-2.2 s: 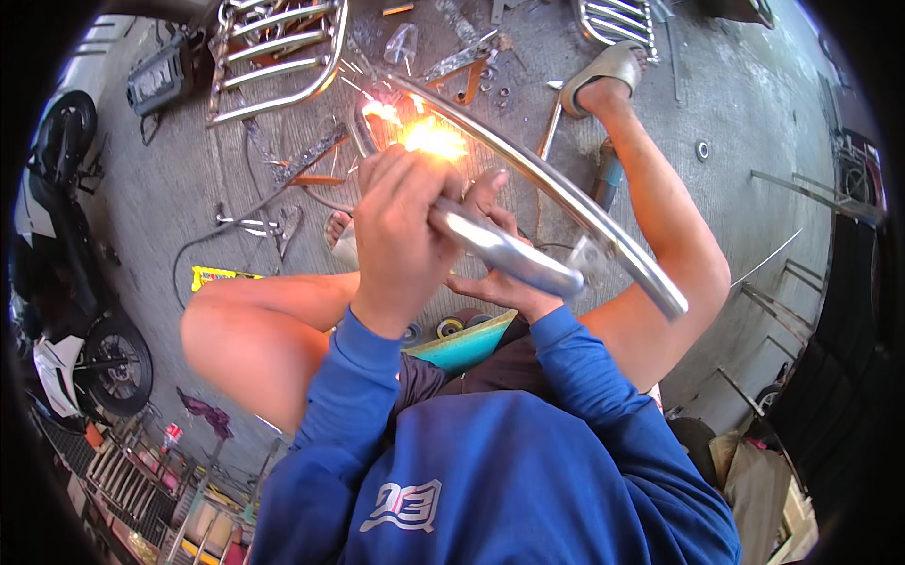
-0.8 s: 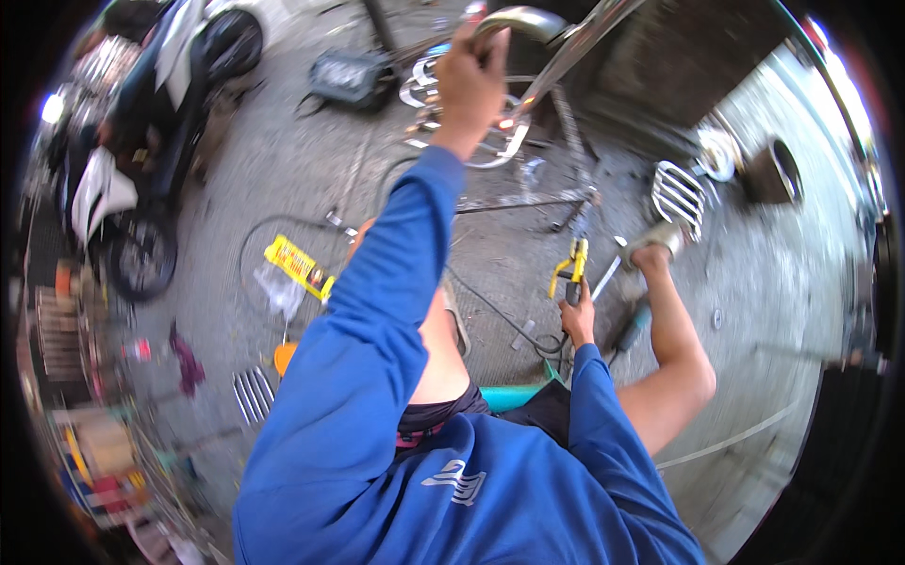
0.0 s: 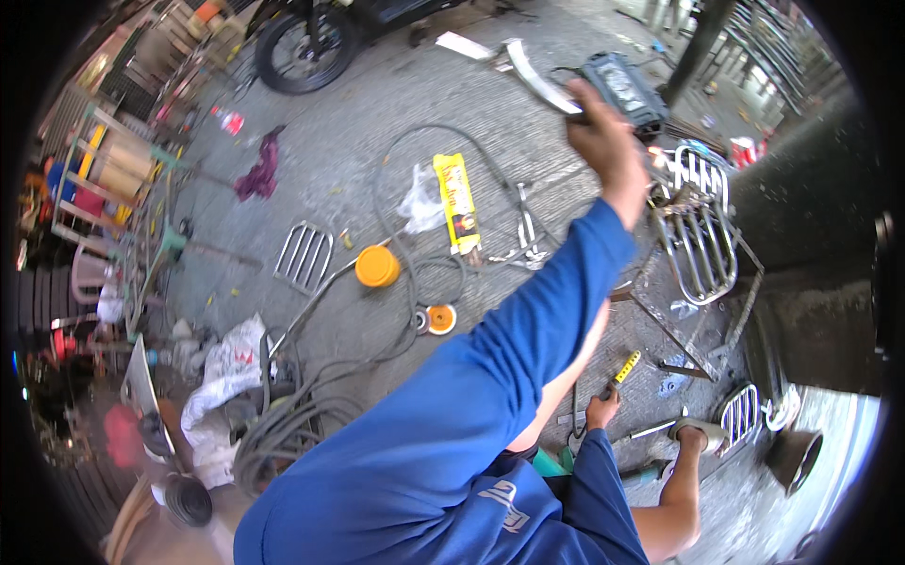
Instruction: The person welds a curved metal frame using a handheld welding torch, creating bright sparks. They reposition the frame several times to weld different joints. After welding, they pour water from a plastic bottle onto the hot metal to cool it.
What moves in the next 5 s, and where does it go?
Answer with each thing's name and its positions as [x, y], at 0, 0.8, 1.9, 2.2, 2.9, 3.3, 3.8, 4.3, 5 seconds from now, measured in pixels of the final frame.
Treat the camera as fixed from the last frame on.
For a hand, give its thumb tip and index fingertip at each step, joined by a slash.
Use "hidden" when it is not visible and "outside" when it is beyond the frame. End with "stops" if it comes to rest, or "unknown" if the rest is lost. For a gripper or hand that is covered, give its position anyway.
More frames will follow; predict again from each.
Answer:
curved chrome tube frame: [552, 93] [734, 158] [724, 293] [707, 305] [669, 279] [659, 280] [657, 287] [658, 284] [653, 281]
yellow welding electrode holder: [624, 373] [629, 399] [706, 439] [714, 451] [702, 419] [677, 382] [676, 381] [676, 378] [679, 369]
left hand: [571, 84]/[599, 114] [729, 129]/[710, 147] [714, 300]/[722, 294] [705, 326]/[711, 318] [648, 264]/[649, 250] [644, 276]/[637, 271] [644, 279]/[636, 277] [644, 278]/[638, 274] [636, 277]/[636, 265]
right hand: [598, 398]/[611, 382] [605, 405]/[602, 407] [678, 459]/[688, 446] [695, 457]/[699, 449] [663, 428]/[696, 429] [626, 405]/[692, 394] [624, 399]/[691, 388] [622, 400]/[692, 386] [634, 389]/[695, 376]

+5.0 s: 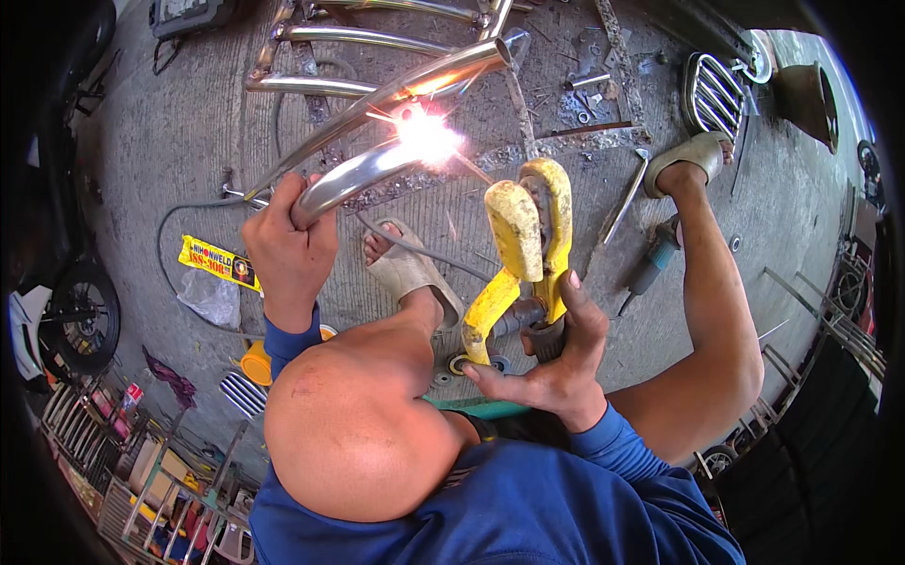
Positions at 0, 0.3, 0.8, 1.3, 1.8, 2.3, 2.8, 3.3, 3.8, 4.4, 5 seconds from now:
curved chrome tube frame: [361, 148] [344, 155] [344, 157] [343, 157] [338, 160] stops
yellow welding electrode holder: [526, 261] [541, 272] [519, 274] [511, 269] [522, 275] [506, 271] [532, 277] [509, 271] [501, 269] stops
left hand: [325, 194]/[306, 182] [314, 191]/[297, 197] [314, 192]/[300, 197] [309, 196]/[296, 188] [315, 195]/[297, 198] [312, 198]/[299, 195] [316, 198]/[298, 196] [305, 195]/[297, 204] [311, 201]/[299, 185] [306, 197]/[293, 192] [316, 204]/[300, 183]
right hand: [471, 367]/[565, 267] [463, 383]/[580, 290] [458, 386]/[558, 288] [456, 378]/[556, 285] [461, 391]/[561, 295] [455, 383]/[550, 286] [462, 397]/[564, 299] [458, 387]/[547, 289] [458, 374]/[548, 284] [456, 386]/[548, 289] [457, 376]/[539, 279]

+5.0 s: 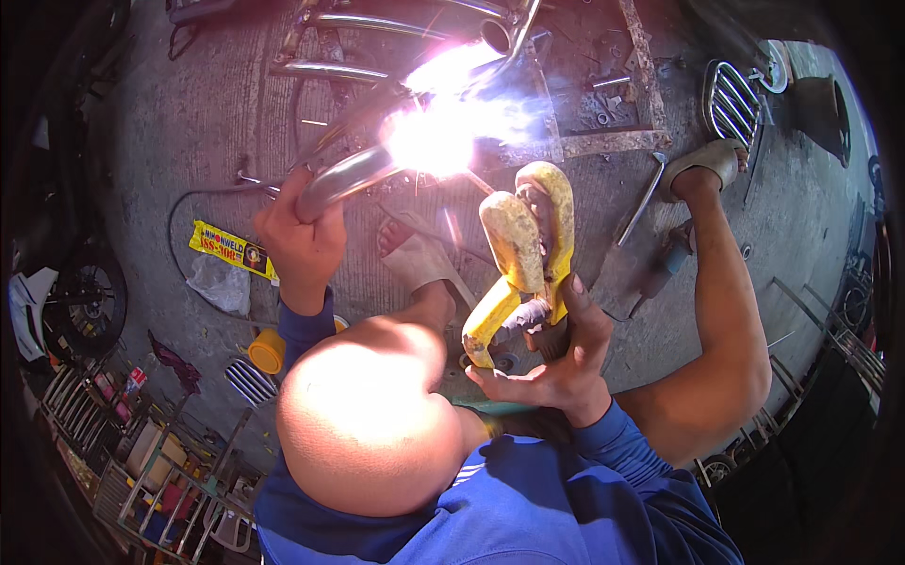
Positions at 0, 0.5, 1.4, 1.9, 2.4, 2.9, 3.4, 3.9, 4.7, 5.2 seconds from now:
curved chrome tube frame: [359, 148] [361, 147] [361, 145] [361, 144] [358, 144] [360, 141] [360, 144] [353, 146] [343, 139] [341, 140]
yellow welding electrode holder: [525, 263] [535, 263] [530, 260] [527, 259] [519, 256] [587, 265] [522, 256] [517, 239] [501, 227] [527, 224]
left hand: [337, 191]/[322, 170] [334, 185]/[318, 175] [339, 187]/[322, 183] [333, 183]/[317, 188] [331, 181]/[323, 180] [332, 182]/[319, 161] [330, 180]/[312, 217] [321, 174]/[301, 209] [312, 156]/[291, 187] [312, 160]/[294, 181]
right hand: [474, 369]/[565, 273] [474, 374]/[579, 275] [472, 364]/[570, 272] [473, 370]/[575, 273] [469, 354]/[565, 265] [480, 376]/[611, 274] [459, 373]/[566, 278] [457, 354]/[566, 257] [448, 346]/[550, 244] [453, 349]/[555, 245]

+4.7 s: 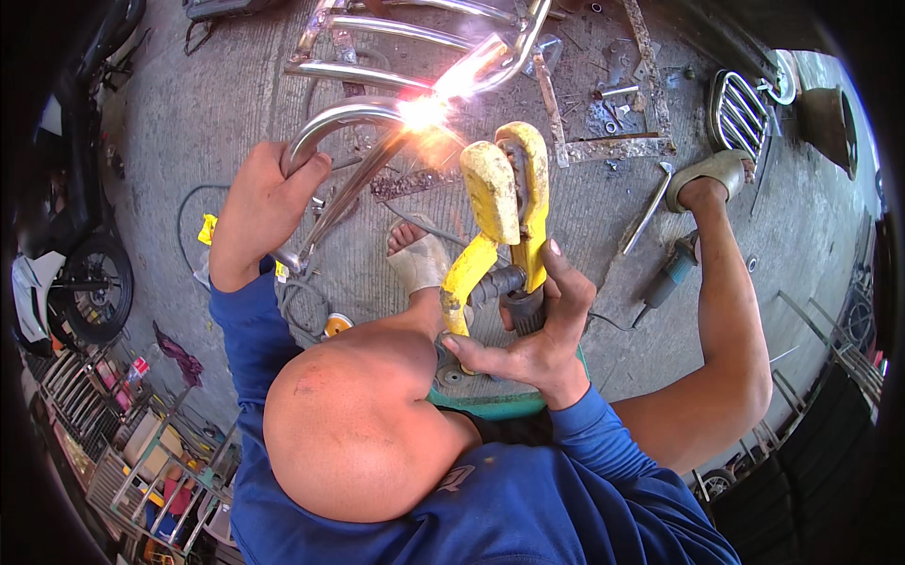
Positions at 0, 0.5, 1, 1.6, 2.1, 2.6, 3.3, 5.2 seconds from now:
curved chrome tube frame: [353, 138] [352, 139] [347, 138] [354, 136] [355, 133] [361, 125] [370, 114] [548, 51]
yellow welding electrode holder: [503, 229] [529, 227] [501, 224] [516, 221] [503, 222] [509, 257] [620, 232] [747, 361]
left hand: [322, 154]/[301, 183] [322, 158]/[304, 178] [325, 155]/[307, 170] [324, 152]/[312, 169] [326, 152]/[305, 178] [323, 150]/[305, 171] [325, 137]/[297, 150] [534, 42]/[513, 1]
right hand: [448, 345]/[550, 246] [452, 347]/[556, 248] [448, 337]/[544, 242] [454, 342]/[550, 240] [452, 333]/[542, 240] [449, 335]/[546, 243] [523, 330]/[639, 239] [698, 437]/[739, 343]

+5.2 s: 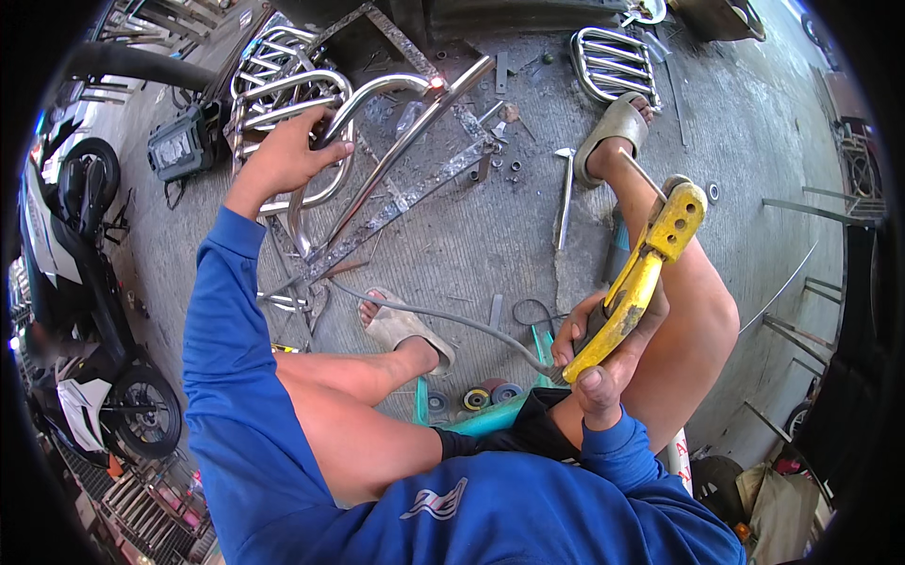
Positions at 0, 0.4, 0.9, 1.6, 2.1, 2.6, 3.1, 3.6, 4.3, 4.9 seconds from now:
curved chrome tube frame: [361, 138] [395, 120] stops
yellow welding electrode holder: [636, 280] [693, 302] [653, 298] [640, 290] [640, 271] [549, 125] [513, 144] [502, 151] stops
short thin metal rod: hidden hidden hidden [455, 183] [449, 167] [440, 142] [420, 94] stops
left hand: [346, 140]/[331, 116] [429, 263]/[421, 254] [420, 244]/[416, 242] [463, 198]/[455, 198] [462, 206]/[451, 204] [381, 120]/[378, 109] [400, 119]/[403, 101] [407, 116]/[406, 102] [403, 123]/[397, 99] [407, 119]/[405, 103]
right hand: [579, 376]/[644, 267] [758, 319]/[670, 280] [665, 359]/[624, 279] [655, 353]/[616, 275] [607, 347]/[616, 270] [514, 231]/[587, 123] [484, 246]/[549, 146] [478, 253]/[534, 154] [477, 248]/[532, 142] [475, 254]/[530, 155]

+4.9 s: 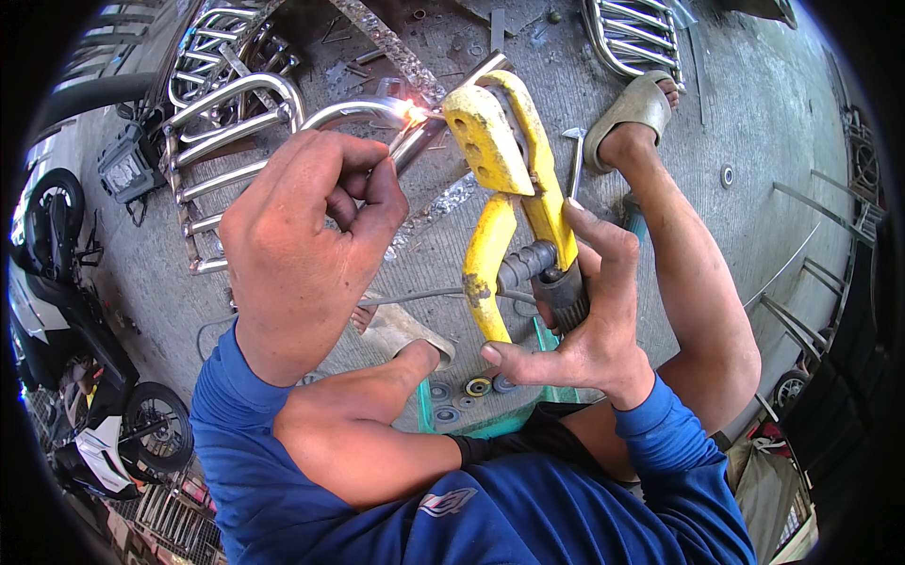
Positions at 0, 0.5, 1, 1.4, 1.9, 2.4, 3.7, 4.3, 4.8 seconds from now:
curved chrome tube frame: [365, 127] [365, 127] [365, 127] [365, 127] [365, 127] [365, 127] [365, 127] [336, 170] [361, 183]
yellow welding electrode holder: [519, 208] [515, 207] [516, 210] [511, 207] [507, 206] [508, 209] [562, 220] [545, 205] [619, 254]
left hand: [381, 179]/[374, 157] [373, 188]/[357, 158] [379, 181]/[374, 157] [375, 183]/[367, 163] [374, 197]/[358, 161] [374, 185]/[367, 167] [437, 321]/[442, 302] [281, 239]/[263, 216] [311, 236]/[292, 206]
right hand: [489, 358]/[561, 211] [494, 344]/[559, 205] [490, 352]/[569, 215] [486, 347]/[564, 212] [480, 347]/[554, 213] [485, 346]/[561, 217] [503, 349]/[602, 221] [496, 316]/[589, 217] [545, 358]/[669, 246]

